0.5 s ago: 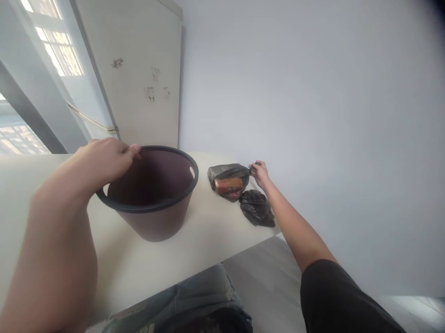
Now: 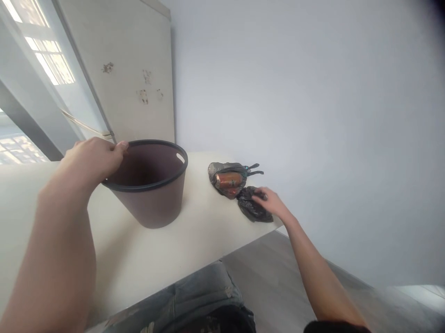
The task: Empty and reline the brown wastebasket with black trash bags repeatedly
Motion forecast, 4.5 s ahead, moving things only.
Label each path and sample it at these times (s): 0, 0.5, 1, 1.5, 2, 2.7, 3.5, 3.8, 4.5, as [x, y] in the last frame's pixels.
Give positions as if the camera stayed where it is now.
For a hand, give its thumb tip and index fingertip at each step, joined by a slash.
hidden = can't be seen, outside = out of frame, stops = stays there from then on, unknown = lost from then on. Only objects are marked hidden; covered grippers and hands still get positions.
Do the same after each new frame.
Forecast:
black trash bag liner: [254, 205] [236, 218] [192, 242] [183, 269] [182, 273] [171, 286] [196, 281] [184, 282] [150, 289]
left hand: [130, 143]/[127, 160] [94, 146]/[112, 150] [169, 243]/[174, 246] [182, 266]/[184, 256] [74, 272]/[74, 278] [113, 269]/[114, 285] [183, 287]/[160, 308] [173, 295]/[158, 249] [60, 317]/[53, 314]
right hand: [255, 197]/[258, 194] [245, 215]/[238, 213] [233, 224]/[234, 238] [210, 248]/[203, 248] [202, 262]/[193, 244] [195, 244]/[194, 248] [209, 248]/[205, 245] [196, 254]/[201, 261] [198, 245]/[185, 241]

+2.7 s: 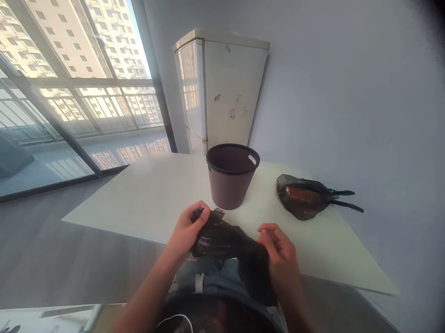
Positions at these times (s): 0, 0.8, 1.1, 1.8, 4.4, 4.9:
black trash bag liner: [233, 248] [252, 261] [240, 255] [213, 242] [249, 218] [202, 205]
left hand: [212, 208]/[207, 220] [243, 252]/[226, 253] [233, 255]/[228, 219] [182, 223]/[180, 220] [250, 319]/[277, 304] [185, 229]/[179, 198]
right hand: [258, 228]/[255, 232] [269, 239]/[265, 237] [258, 234]/[261, 243] [259, 232]/[249, 224] unknown

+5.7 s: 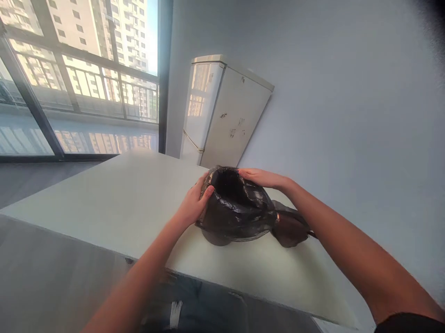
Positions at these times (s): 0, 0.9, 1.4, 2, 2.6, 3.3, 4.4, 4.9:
brown wastebasket: [228, 209] [228, 209] [228, 209] [228, 209] [228, 209] [228, 209] [228, 209] [233, 186]
black trash bag liner: [235, 205] [235, 206] [240, 203] [243, 190] [243, 190] [243, 190] [243, 190] [239, 183]
black trash bag with handles: [291, 227] [291, 227] [291, 227] [291, 227] [291, 227] [275, 224] [259, 229] [285, 243]
left hand: [211, 186]/[211, 174] [205, 217]/[201, 198] [210, 224]/[203, 202] [196, 202]/[192, 203] [207, 221]/[192, 225] [209, 224]/[206, 223] [209, 222]/[210, 221] [222, 210]/[214, 192]
right hand: [238, 171]/[234, 177] [253, 209]/[253, 217] [259, 217]/[248, 208] [250, 225]/[254, 234] [287, 229]/[284, 242] [291, 239]/[286, 238] [265, 250]/[263, 257] [289, 260]/[289, 270]

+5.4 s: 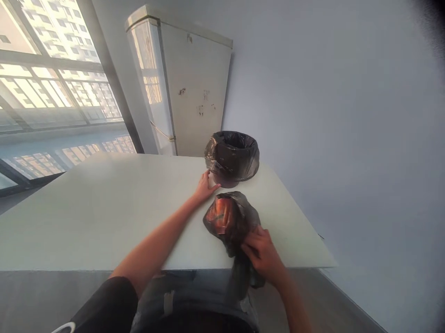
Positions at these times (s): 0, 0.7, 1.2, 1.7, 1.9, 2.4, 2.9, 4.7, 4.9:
brown wastebasket: [215, 166] [233, 162] stops
black trash bag liner: [216, 162] [235, 157] stops
black trash bag with handles: [232, 225] [174, 190] [174, 190] [179, 191] [178, 192] [180, 190] [169, 191] [169, 193] [174, 193]
right hand: [242, 243]/[245, 253] [186, 194]/[188, 197] [189, 198]/[189, 197] [201, 188]/[199, 187] [206, 188]/[204, 187] [188, 205]/[181, 204] [191, 197]/[188, 202] [184, 203]/[178, 205] [201, 196]/[195, 188]

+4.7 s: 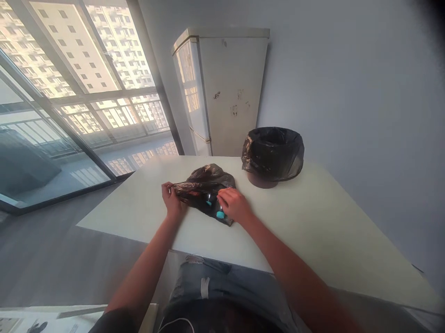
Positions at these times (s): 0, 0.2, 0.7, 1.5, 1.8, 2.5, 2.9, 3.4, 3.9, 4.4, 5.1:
black trash bag with handles: [207, 188] [211, 188] [216, 192] [224, 191] [221, 193] [223, 194] [223, 193] [218, 189] [222, 193] stops
clear plastic bottle with teal cap: [222, 205] [222, 205] [236, 205] hidden hidden hidden [242, 182] [243, 191] [213, 193] [161, 167] [165, 165]
clear plastic bottle with teal cap: [210, 197] [210, 197] [210, 197] [210, 197] [210, 197] [210, 197] [210, 197] [210, 197] [210, 197] [210, 197] [224, 192]
left hand: [178, 184]/[178, 186] [187, 190]/[188, 190] [194, 189]/[195, 185] [198, 199]/[199, 183] [191, 194]/[192, 180] [194, 188]/[198, 186] [198, 190]/[201, 190] [195, 189]/[199, 185] [217, 210]/[210, 192] [170, 172]/[159, 169] [177, 180]/[172, 176]
right hand: [220, 198]/[215, 199] [236, 193]/[230, 185] [237, 194]/[230, 193] [222, 209]/[209, 200] [227, 201]/[224, 196] [235, 200]/[235, 184] [239, 187]/[243, 176] [260, 180]/[267, 168] [243, 187]/[230, 175] [231, 196]/[225, 191] [225, 197]/[220, 192]

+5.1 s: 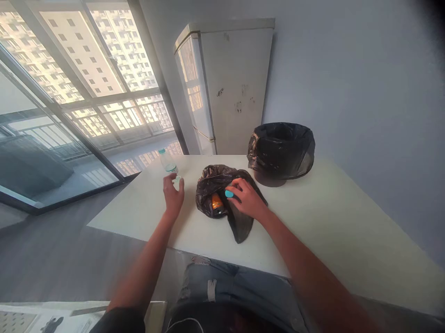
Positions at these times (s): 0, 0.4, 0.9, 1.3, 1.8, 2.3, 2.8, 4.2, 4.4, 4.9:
black trash bag with handles: [228, 196] [228, 196] [228, 196] [228, 196] [228, 196] [229, 197] [228, 195] [239, 209] [239, 210] [248, 214]
clear plastic bottle with teal cap: [230, 191] [239, 205] [143, 190] stops
orange soda can: [217, 203] [217, 203] [217, 203] [216, 204] [231, 206] [181, 171] [190, 171] stops
orange soda can: hidden hidden hidden hidden hidden hidden hidden [233, 189] [236, 189] [219, 198]
left hand: [182, 179]/[177, 176] [249, 225]/[239, 196] [157, 189]/[139, 187] [162, 196]/[137, 193] [205, 218]/[203, 201] [191, 178]/[181, 175] [196, 176]/[189, 175] [209, 182]/[209, 187] [209, 182]/[210, 182] [216, 201]/[209, 189]
right hand: [231, 197]/[226, 191] [260, 188]/[247, 186] [233, 206]/[214, 195] [229, 205]/[211, 200] [222, 216]/[221, 192] [224, 196]/[224, 199] [219, 206]/[220, 210] [246, 181]/[240, 178] [249, 177]/[238, 179] [228, 219]/[232, 198]

